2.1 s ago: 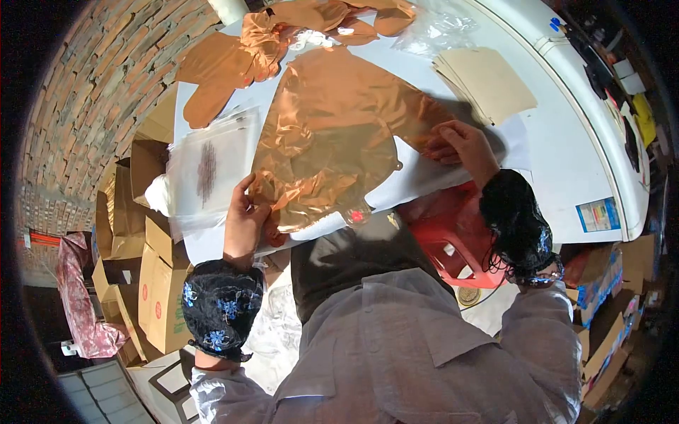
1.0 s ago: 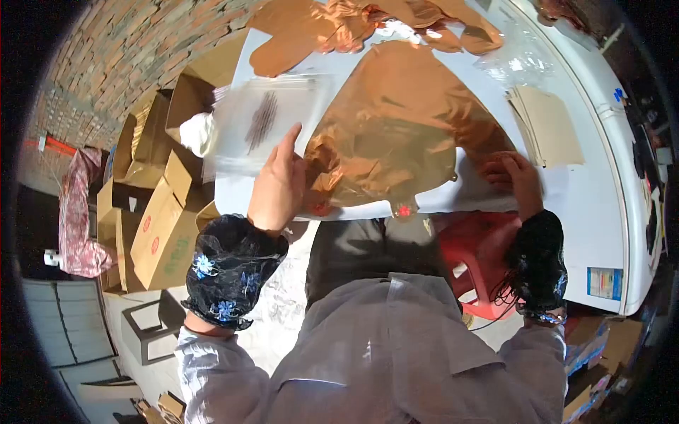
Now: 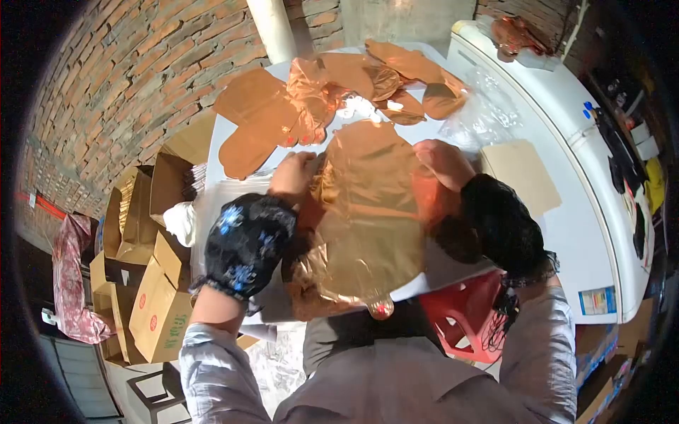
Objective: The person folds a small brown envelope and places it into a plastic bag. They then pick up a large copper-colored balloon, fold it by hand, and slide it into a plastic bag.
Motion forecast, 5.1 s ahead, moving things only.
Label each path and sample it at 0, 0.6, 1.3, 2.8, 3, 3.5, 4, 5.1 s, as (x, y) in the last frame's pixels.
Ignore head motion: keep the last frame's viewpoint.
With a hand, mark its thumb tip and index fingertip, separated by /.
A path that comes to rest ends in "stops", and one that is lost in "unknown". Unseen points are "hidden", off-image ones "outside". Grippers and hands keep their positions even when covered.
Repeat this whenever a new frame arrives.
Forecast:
left hand: (314, 162)/(311, 156) (326, 146)/(329, 138) (328, 148)/(331, 136) (319, 330)/(287, 291) (321, 324)/(291, 295) (309, 318)/(315, 296) (309, 319)/(319, 298) (367, 315)/(374, 293)
right hand: (419, 156)/(416, 152) (406, 136)/(397, 133) (398, 139)/(388, 136) (451, 286)/(450, 272) (448, 284)/(446, 271) (448, 284)/(448, 271) (449, 283)/(446, 271) (460, 259)/(461, 242)

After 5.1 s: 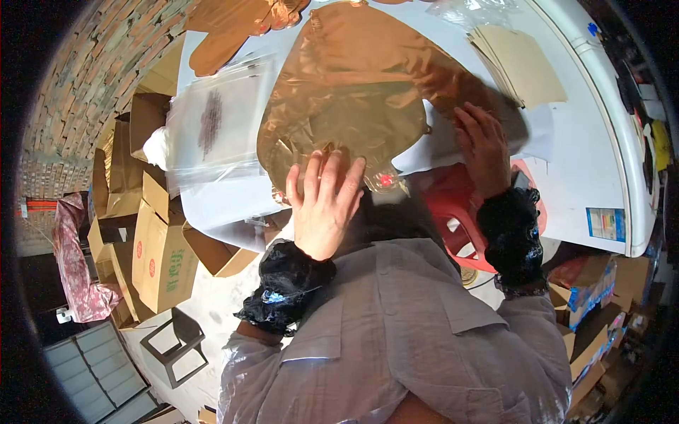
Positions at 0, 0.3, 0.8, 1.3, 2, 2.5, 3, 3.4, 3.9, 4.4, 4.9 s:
left hand: (357, 194)/(362, 160) (350, 192)/(352, 159) (358, 189)/(365, 155) (362, 190)/(376, 154) (366, 186)/(384, 153) (369, 192)/(382, 155) (367, 198)/(375, 164) (351, 229)/(352, 194) (337, 245)/(332, 203) (335, 236)/(322, 198) unknown
right hand: (462, 129)/(461, 110) (459, 130)/(461, 111) (458, 131)/(461, 111) (463, 131)/(461, 110) (459, 132)/(461, 111) (459, 132)/(462, 111) (460, 132)/(462, 112) (465, 129)/(463, 110) (427, 0)/outside outside outside

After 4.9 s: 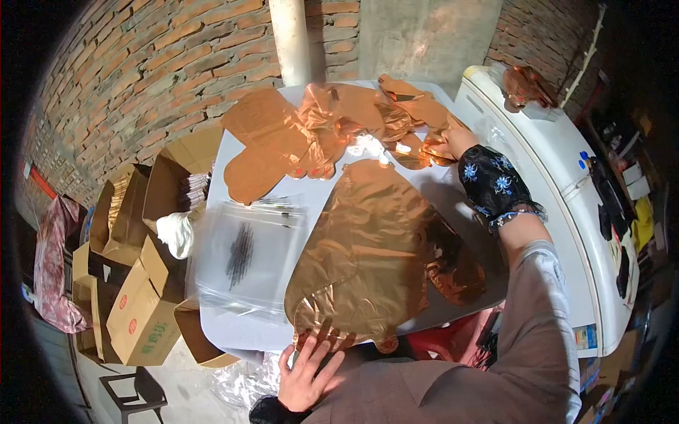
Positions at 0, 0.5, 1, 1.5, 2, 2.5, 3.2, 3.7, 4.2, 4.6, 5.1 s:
large copper foil balloon: (422, 111) (421, 107) (420, 108) (423, 111) (424, 112) (425, 109) (434, 75) (427, 33) (388, 246) (385, 274) (378, 255)
right hand: (438, 148)/(446, 143) (421, 141)/(422, 126) (404, 133)/(408, 129) (445, 159)/(448, 154) (443, 155)/(442, 149) (452, 105)/(454, 107) (468, 42)/(470, 42) outside (400, 225)/(404, 216) (354, 358)/(357, 336) (412, 321)/(406, 303)

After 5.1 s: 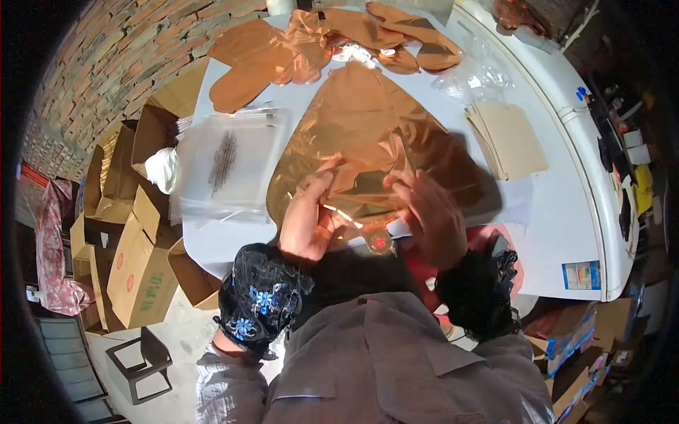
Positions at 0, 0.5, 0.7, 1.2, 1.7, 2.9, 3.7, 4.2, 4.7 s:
large copper foil balloon: (366, 148) (368, 160) (374, 156) (372, 149) (375, 152) (377, 156) (376, 145) (366, 137) (372, 135)
left hand: (327, 175)/(339, 162) (322, 210)/(304, 167) (322, 207)/(318, 171) (307, 223)/(306, 203) (318, 200)/(317, 178) (316, 200)/(321, 182) (311, 113)/(313, 104) (347, 59)/(350, 52) (346, 46)/(353, 35)
right hand: (405, 211)/(397, 184) (425, 211)/(419, 188) (446, 224)/(450, 202) (430, 229)/(431, 215) (445, 234)/(444, 222) (425, 206)/(427, 182) (410, 208)/(414, 204) (411, 204)/(412, 194) (414, 204)/(415, 194)

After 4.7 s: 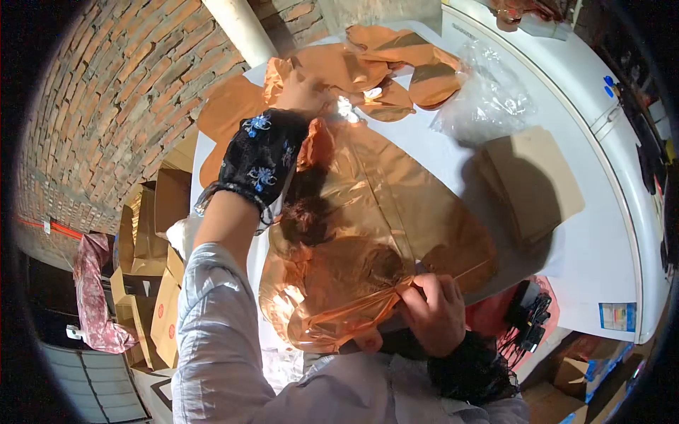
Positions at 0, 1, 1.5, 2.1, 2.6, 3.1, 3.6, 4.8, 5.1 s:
large copper foil balloon: (359, 217) (367, 229) (351, 235) (359, 228) (356, 230) (358, 227) (355, 225) (360, 229) (360, 228)
left hand: (323, 97)/(327, 82) (332, 287)/(330, 231) (346, 339)/(350, 309) (341, 328)/(340, 301) (337, 347)/(343, 323) (329, 334)/(335, 313) (341, 331)/(342, 305) (340, 330)/(342, 317) (344, 332)/(346, 319)
right hand: (407, 301)/(405, 294) (408, 300)/(412, 296) (403, 303)/(409, 303) (402, 309)/(400, 303) (395, 316)/(391, 307) (399, 306)/(400, 301) (399, 307)/(397, 301) (441, 310)/(445, 295) (441, 310)/(445, 298)

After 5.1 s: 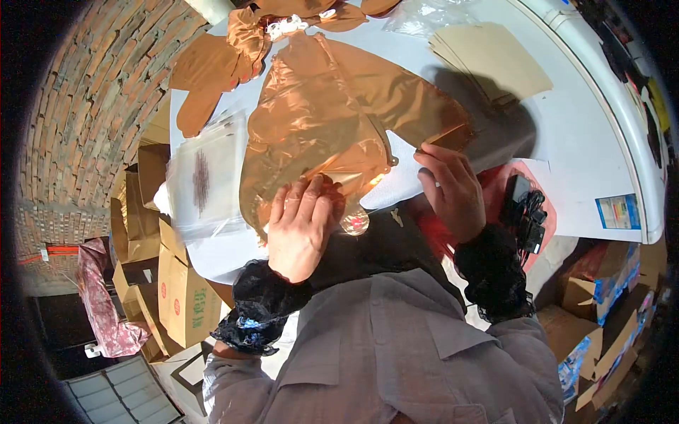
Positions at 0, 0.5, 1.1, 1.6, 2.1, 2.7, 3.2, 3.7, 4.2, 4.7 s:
large copper foil balloon: (329, 120) (329, 119) (329, 119) (328, 120) (329, 121) (313, 135) (313, 135) (306, 140) stops
left hand: (325, 213)/(324, 195) (331, 211)/(330, 195) (337, 208)/(335, 198) (338, 211)/(333, 200) (348, 215)/(337, 200) (239, 150)/(236, 120) (291, 255)/(285, 212) (267, 256)/(253, 219) (299, 258)/(285, 217) (307, 240)/(306, 227)
right hand: (423, 178)/(422, 157) (416, 186)/(410, 165) (400, 192)/(396, 172) (404, 189)/(399, 169) (415, 184)/(409, 164) (390, 149)/(376, 115) (321, 141)/(293, 98) (305, 136)/(296, 98) (314, 145)/(308, 106) (315, 146)/(307, 108)

